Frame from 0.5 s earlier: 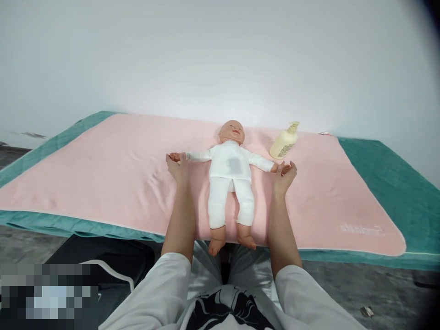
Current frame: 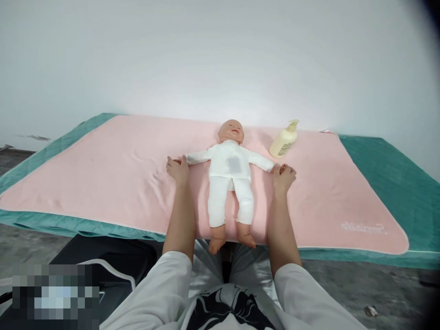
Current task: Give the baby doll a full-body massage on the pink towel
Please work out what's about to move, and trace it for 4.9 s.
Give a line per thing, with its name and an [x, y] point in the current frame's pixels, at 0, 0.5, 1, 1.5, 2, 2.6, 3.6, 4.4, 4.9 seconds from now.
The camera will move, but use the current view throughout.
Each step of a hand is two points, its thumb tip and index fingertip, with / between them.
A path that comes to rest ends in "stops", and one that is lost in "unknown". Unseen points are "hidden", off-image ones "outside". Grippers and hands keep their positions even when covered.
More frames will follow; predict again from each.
left hand: [184, 156]/[169, 154] [185, 157]/[169, 156] [187, 160]/[164, 162] [188, 158]/[167, 154] [199, 143]/[171, 138] [212, 141]/[204, 124] [212, 139]/[204, 127] [193, 153]/[181, 147] [199, 176]/[188, 167]
right hand: [279, 166]/[281, 165] [277, 166]/[282, 165] [277, 166]/[291, 169] [272, 164]/[294, 159] [263, 147]/[275, 136] [255, 140]/[258, 131] [255, 141]/[257, 132] [266, 160]/[274, 152] [261, 178]/[260, 173]

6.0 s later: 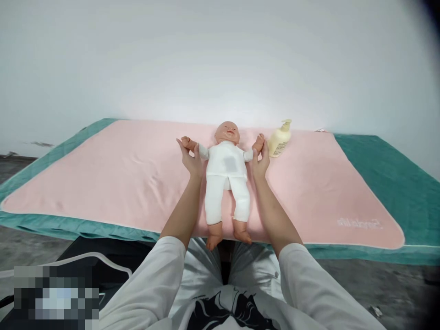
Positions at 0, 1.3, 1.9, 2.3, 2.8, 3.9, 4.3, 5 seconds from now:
left hand: [196, 145]/[176, 138] [213, 139]/[206, 141] [202, 138]/[197, 135] [197, 156]/[190, 152] [197, 173]/[189, 167] [193, 150]/[177, 146] [205, 142]/[185, 132] [209, 146]/[207, 142]
right hand: [256, 150]/[265, 139] [247, 142]/[250, 136] [256, 144]/[264, 136] [260, 161]/[268, 154] [259, 182]/[260, 173] [258, 152]/[273, 142] [249, 145]/[260, 135] [246, 146]/[248, 137]

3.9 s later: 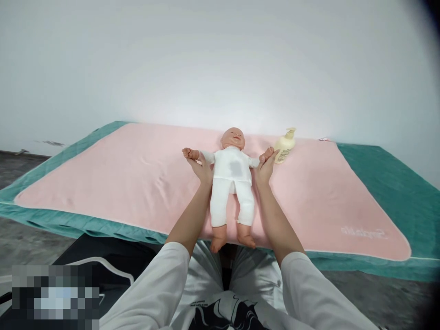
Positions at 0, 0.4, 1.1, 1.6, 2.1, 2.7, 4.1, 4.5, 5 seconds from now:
left hand: [200, 153]/[186, 149] [211, 146]/[194, 136] [215, 150]/[213, 146] [212, 144]/[203, 136] [199, 146]/[188, 143] [203, 172]/[184, 162] unknown
right hand: [263, 157]/[278, 148] [254, 151]/[265, 141] [251, 152]/[253, 143] [256, 148]/[264, 138] [266, 155]/[277, 146] [264, 182]/[273, 173] [257, 151]/[274, 143] [252, 148]/[262, 139] [252, 152]/[255, 142]

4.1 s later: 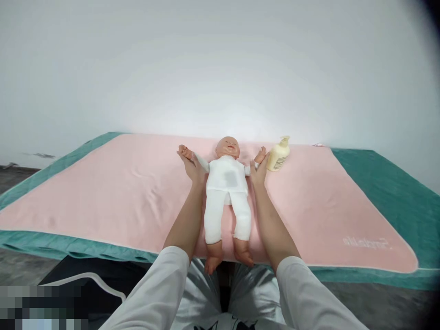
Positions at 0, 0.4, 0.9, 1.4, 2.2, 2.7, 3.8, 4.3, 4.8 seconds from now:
right hand: [253, 159]/[269, 151] [248, 156]/[257, 147] [248, 160]/[250, 150] [249, 156]/[257, 145] [271, 179]/[277, 173] [273, 185]/[274, 186] [279, 177]/[280, 180] stops

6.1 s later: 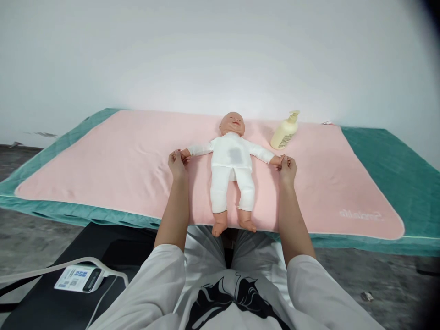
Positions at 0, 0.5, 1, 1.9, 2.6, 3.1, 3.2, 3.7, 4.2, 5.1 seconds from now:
left hand: [177, 149]/[179, 151] [178, 150]/[178, 150] [178, 148]/[179, 151] [180, 149]/[179, 151] [177, 151]/[178, 150] [181, 149]/[179, 151] [181, 149]/[179, 151] [176, 149]/[179, 151] [176, 151]/[179, 151] [184, 204]/[184, 198]

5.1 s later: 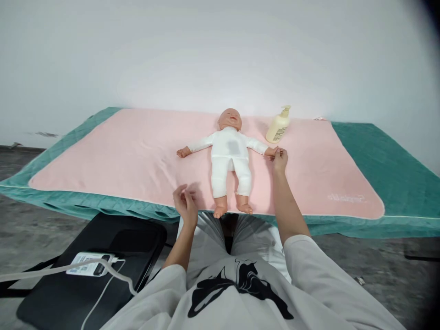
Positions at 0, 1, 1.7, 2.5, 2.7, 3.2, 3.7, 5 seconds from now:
left hand: [187, 190]/[186, 186] [224, 208]/[210, 199] [210, 203]/[198, 195] [218, 167]/[206, 157] [222, 162]/[211, 153] [221, 169]/[208, 160] [211, 203]/[199, 193] [217, 193]/[206, 182]
right hand: [278, 146]/[277, 150] [278, 147]/[276, 150] [267, 147]/[278, 138] [241, 152]/[233, 146] [240, 153]/[231, 149] [242, 151]/[237, 145] [266, 146]/[277, 138] [251, 152]/[255, 142]

